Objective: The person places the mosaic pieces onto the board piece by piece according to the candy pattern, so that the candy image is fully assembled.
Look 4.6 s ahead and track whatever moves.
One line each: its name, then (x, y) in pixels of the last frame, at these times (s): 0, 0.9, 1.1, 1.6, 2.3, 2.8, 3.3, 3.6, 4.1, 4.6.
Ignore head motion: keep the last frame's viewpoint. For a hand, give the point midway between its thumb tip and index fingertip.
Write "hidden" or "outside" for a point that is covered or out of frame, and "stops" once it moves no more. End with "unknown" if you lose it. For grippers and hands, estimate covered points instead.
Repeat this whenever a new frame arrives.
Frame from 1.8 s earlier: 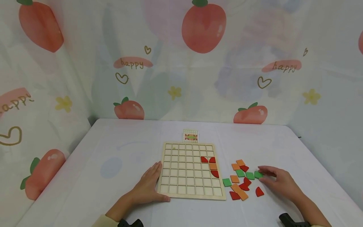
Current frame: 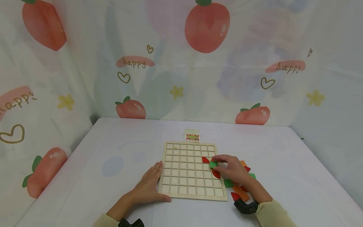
right hand: (218, 163) (212, 164) (212, 165) (212, 165) (214, 165) (224, 166) (236, 166) (244, 166) (252, 167) (252, 168)

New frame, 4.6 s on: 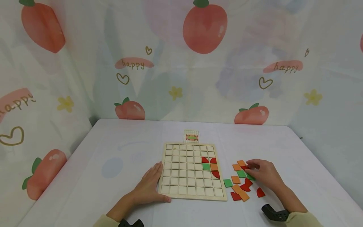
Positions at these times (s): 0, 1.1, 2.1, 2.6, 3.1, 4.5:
red quarter-circle tile: (246, 168) (249, 169) (236, 166) (223, 170) (214, 171) (208, 175)
right hand: (251, 167) (252, 168) (239, 165) (225, 169) (216, 169) (214, 177)

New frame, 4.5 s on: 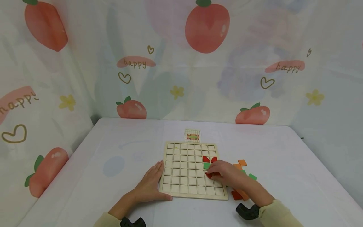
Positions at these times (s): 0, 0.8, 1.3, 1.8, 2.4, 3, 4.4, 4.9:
right hand: (215, 177) (213, 176) (213, 176) (213, 175) (213, 175) (213, 175) (229, 168) (237, 162)

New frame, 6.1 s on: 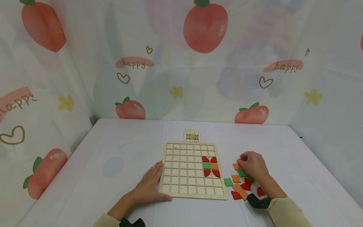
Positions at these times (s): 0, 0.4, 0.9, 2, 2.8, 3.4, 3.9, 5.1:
orange square tile: (239, 161) (240, 161) (241, 160) (214, 158) (202, 159) (199, 160) stops
right hand: (244, 160) (245, 159) (246, 161) (218, 157) (205, 158) (202, 160) (203, 159) (232, 161)

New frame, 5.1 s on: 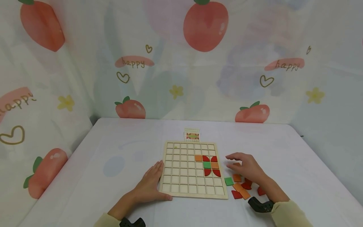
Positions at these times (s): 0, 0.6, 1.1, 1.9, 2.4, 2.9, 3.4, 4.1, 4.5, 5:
green square tile: (243, 171) (243, 171) (242, 171) (242, 170) (232, 165) (220, 162) (213, 161) (206, 163) (201, 163) (200, 165)
right hand: (232, 161) (242, 168) (246, 171) (247, 171) (237, 165) (225, 162) (218, 162) (211, 163) (207, 164) (205, 165)

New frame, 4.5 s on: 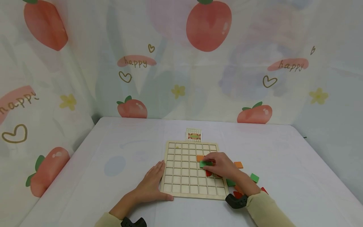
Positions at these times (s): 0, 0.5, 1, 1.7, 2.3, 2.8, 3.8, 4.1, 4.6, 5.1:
orange square tile: (239, 165) (239, 165) (239, 165) (239, 165) (239, 165) (239, 165) (237, 165) (232, 165) (222, 165) (216, 167)
right hand: (208, 164) (206, 165) (206, 166) (222, 163) (238, 163) (243, 164) (242, 165) (237, 164) (227, 164) (219, 166)

